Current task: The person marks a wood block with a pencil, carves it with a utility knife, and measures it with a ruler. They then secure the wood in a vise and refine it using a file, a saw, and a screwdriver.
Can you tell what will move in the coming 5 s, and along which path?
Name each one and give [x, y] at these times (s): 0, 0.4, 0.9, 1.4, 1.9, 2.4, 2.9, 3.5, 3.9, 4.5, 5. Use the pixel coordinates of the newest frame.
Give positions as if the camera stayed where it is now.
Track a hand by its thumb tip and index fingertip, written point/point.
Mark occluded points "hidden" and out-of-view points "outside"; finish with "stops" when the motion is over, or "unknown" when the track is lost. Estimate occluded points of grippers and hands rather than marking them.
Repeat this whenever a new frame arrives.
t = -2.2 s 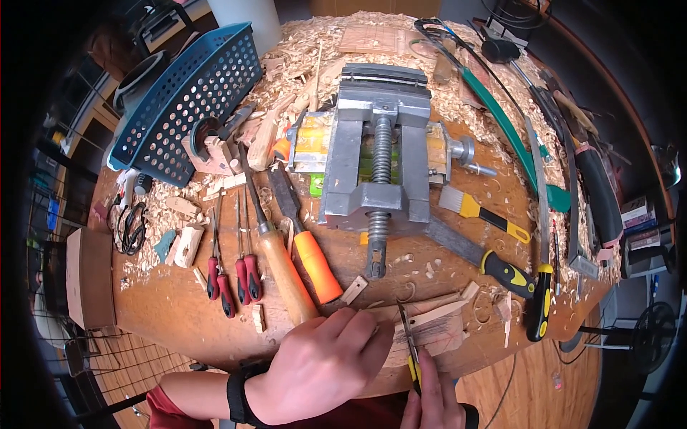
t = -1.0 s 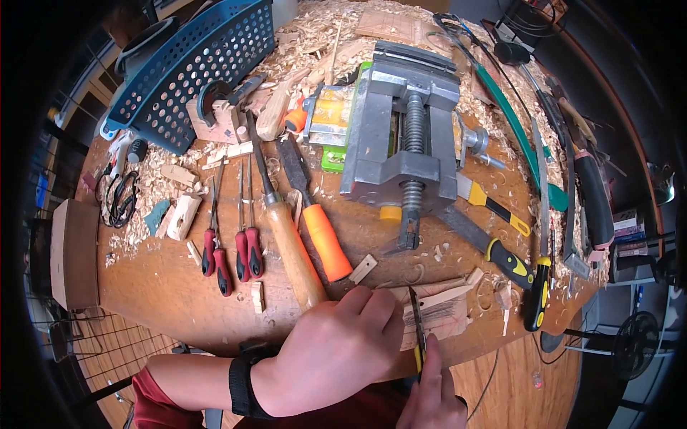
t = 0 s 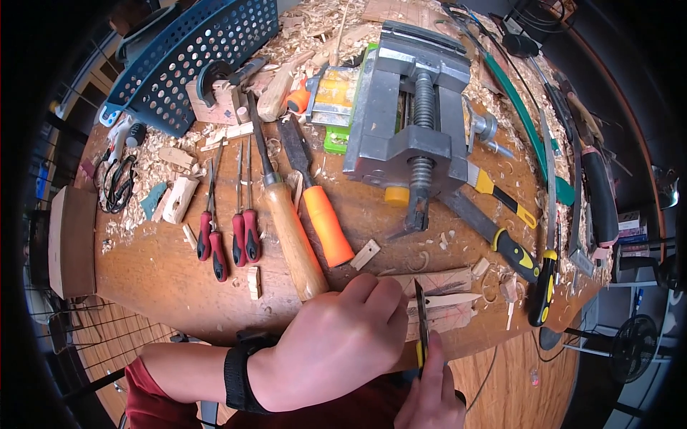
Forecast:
yellow and black utility knife: [423, 341] [419, 336] [419, 338] [421, 340] [429, 374] [439, 360] [412, 358] [414, 352] [413, 346] [453, 365] [419, 362]
left hand: [383, 317]/[389, 305] [379, 319]/[390, 304] [381, 319]/[389, 306] [380, 319]/[391, 304] [377, 319]/[391, 300] [389, 321]/[395, 302] [385, 328]/[380, 313] [380, 330]/[378, 316] [380, 331]/[378, 317] [384, 327]/[378, 318] [384, 325]/[381, 312]
right hand: [424, 381]/[443, 333] [411, 377]/[432, 327] [417, 383]/[436, 332] [421, 383]/[440, 334] [420, 405]/[444, 372] [432, 393]/[454, 355] [415, 393]/[424, 358] [409, 389]/[415, 352] [408, 386]/[415, 346] [447, 391]/[469, 357] [430, 390]/[436, 350]

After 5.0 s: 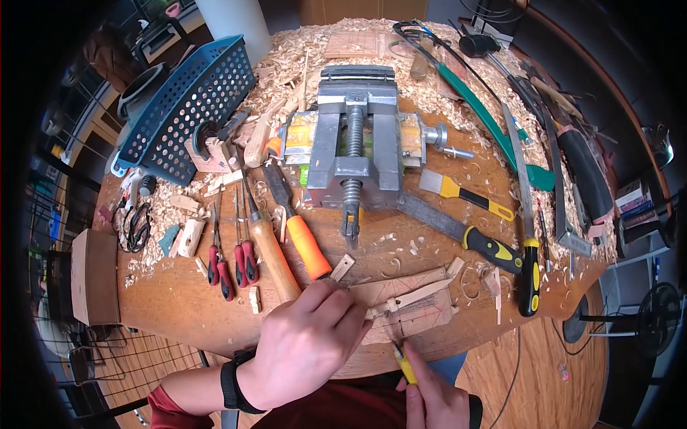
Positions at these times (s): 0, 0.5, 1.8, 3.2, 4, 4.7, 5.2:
yellow and black utility knife: [404, 360] [413, 354] [439, 354] [429, 380] [421, 360] [410, 344] [407, 347]
left hand: [361, 325]/[355, 313] [361, 326]/[357, 314] [364, 319]/[360, 307] [366, 319]/[362, 307] [356, 326]/[368, 306] [366, 321]/[366, 310] [368, 321]/[368, 314]
right hand: [419, 387]/[417, 347] [425, 385]/[424, 345] [448, 373]/[446, 339] [426, 409]/[431, 378] [430, 387]/[436, 346] [418, 376]/[426, 334] [409, 383]/[416, 337]

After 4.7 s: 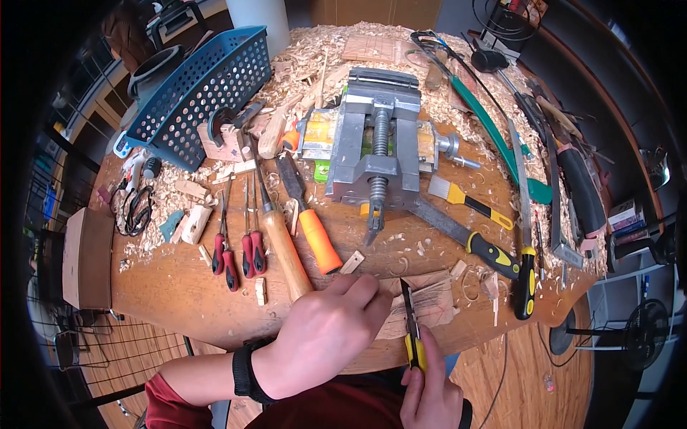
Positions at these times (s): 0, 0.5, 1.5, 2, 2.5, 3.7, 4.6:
yellow and black utility knife: [413, 341] [411, 343] [437, 341] [483, 343] [491, 348] [498, 337] [524, 350]
small carved wooden sword: [413, 286] [413, 296] [401, 291] [385, 281] [424, 279] [416, 324] [436, 282]
flat scored wooden board: [410, 304] [410, 304] [410, 304] [410, 304] [421, 309] [421, 298] [430, 303]
left hand: [375, 316]/[376, 305] [376, 317]/[377, 309] [375, 309]/[369, 298] [349, 319]/[353, 302] [387, 346]/[405, 294] [363, 356]/[391, 332] [398, 335]/[410, 307]
right hand: [420, 373]/[429, 332] [411, 379]/[421, 334] [440, 372]/[452, 330] [456, 367]/[487, 334] [465, 368]/[490, 342] [469, 361]/[498, 332] [493, 363]/[523, 343]

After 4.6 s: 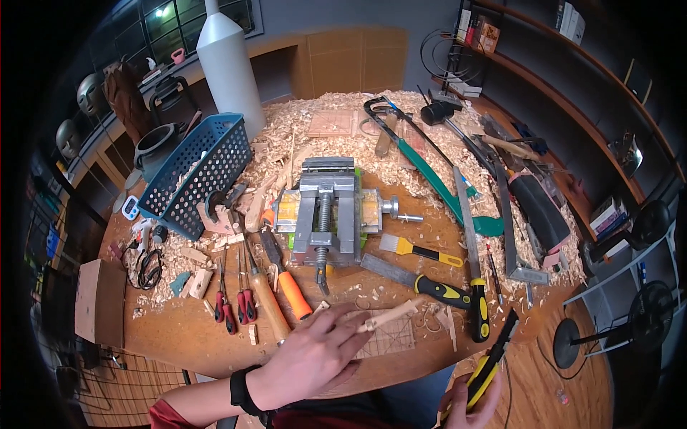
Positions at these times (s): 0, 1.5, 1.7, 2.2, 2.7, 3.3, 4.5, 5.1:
yellow and black utility knife: [485, 368] [391, 368] [390, 367] [384, 369] stops
small carved wooden sword: [383, 317] [381, 336] [382, 336] [380, 336] [379, 335] [381, 335] [378, 330] [375, 330]
left hand: [357, 361]/[364, 338] [356, 348]/[350, 342] [357, 348]/[351, 342] [355, 348]/[348, 344] [356, 350]/[347, 346] [353, 353]/[347, 347] [349, 347]/[346, 340] [350, 348]/[344, 341]
right hand: [457, 383]/[484, 361] [392, 391]/[402, 358] [394, 392]/[401, 358] [390, 395]/[394, 362] [377, 396]/[388, 359] [381, 398]/[388, 361] [387, 397]/[393, 359] [385, 393]/[387, 359]

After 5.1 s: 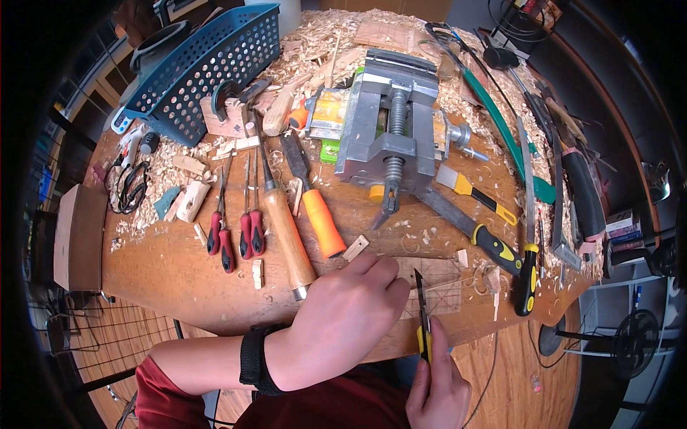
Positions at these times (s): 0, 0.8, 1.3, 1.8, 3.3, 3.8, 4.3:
yellow and black utility knife: [425, 332] [421, 321] [422, 330] [420, 317] [423, 332] [420, 324] [422, 338]
right hand: [425, 366]/[437, 325] [419, 355]/[440, 310] [421, 358]/[445, 311] [416, 361]/[438, 312] [420, 365]/[441, 320] [418, 357]/[442, 311] [420, 375]/[439, 329]

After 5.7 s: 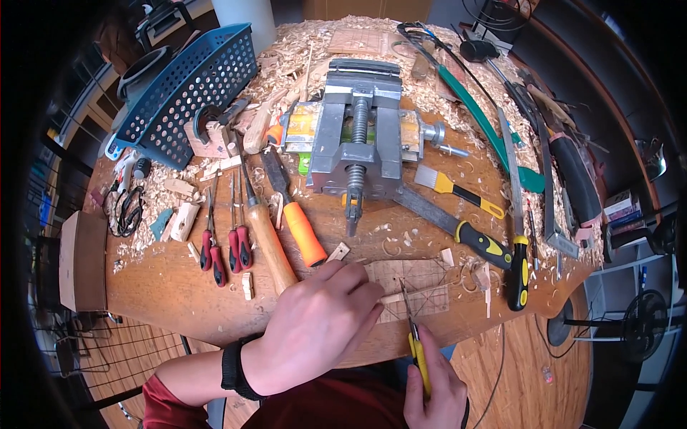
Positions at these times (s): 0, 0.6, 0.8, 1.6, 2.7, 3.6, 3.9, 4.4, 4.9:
yellow and black utility knife: [415, 341] [414, 340] [413, 339] [389, 262] [413, 262] stops
small carved wooden sword: [409, 294] [413, 286] [415, 285] [276, 236] [118, 92] [122, 104] [134, 100] [257, 102] [325, 162]
flat scored wooden board: [406, 287] [406, 287] [406, 287] [379, 269] [389, 257] stops
needle file with red and black handle: [242, 230] [242, 230] [242, 230] [242, 230] [242, 230] hidden hidden [361, 265] [361, 276]
left hand: [373, 312]/[370, 302] [363, 308]/[369, 295] [373, 307]/[376, 291] [252, 287]/[254, 265] [126, 125]/[130, 108] [121, 143]/[127, 124] [131, 144]/[138, 125] [217, 161]/[231, 154] [276, 213]/[280, 214]
right hand: [419, 370]/[425, 332] [415, 370]/[422, 331] [414, 369]/[422, 330] [411, 297]/[411, 261] [223, 288]/[215, 264] [208, 267]/[222, 256] [218, 267]/[232, 262] [366, 338]/[356, 305] [359, 295]/[351, 262]

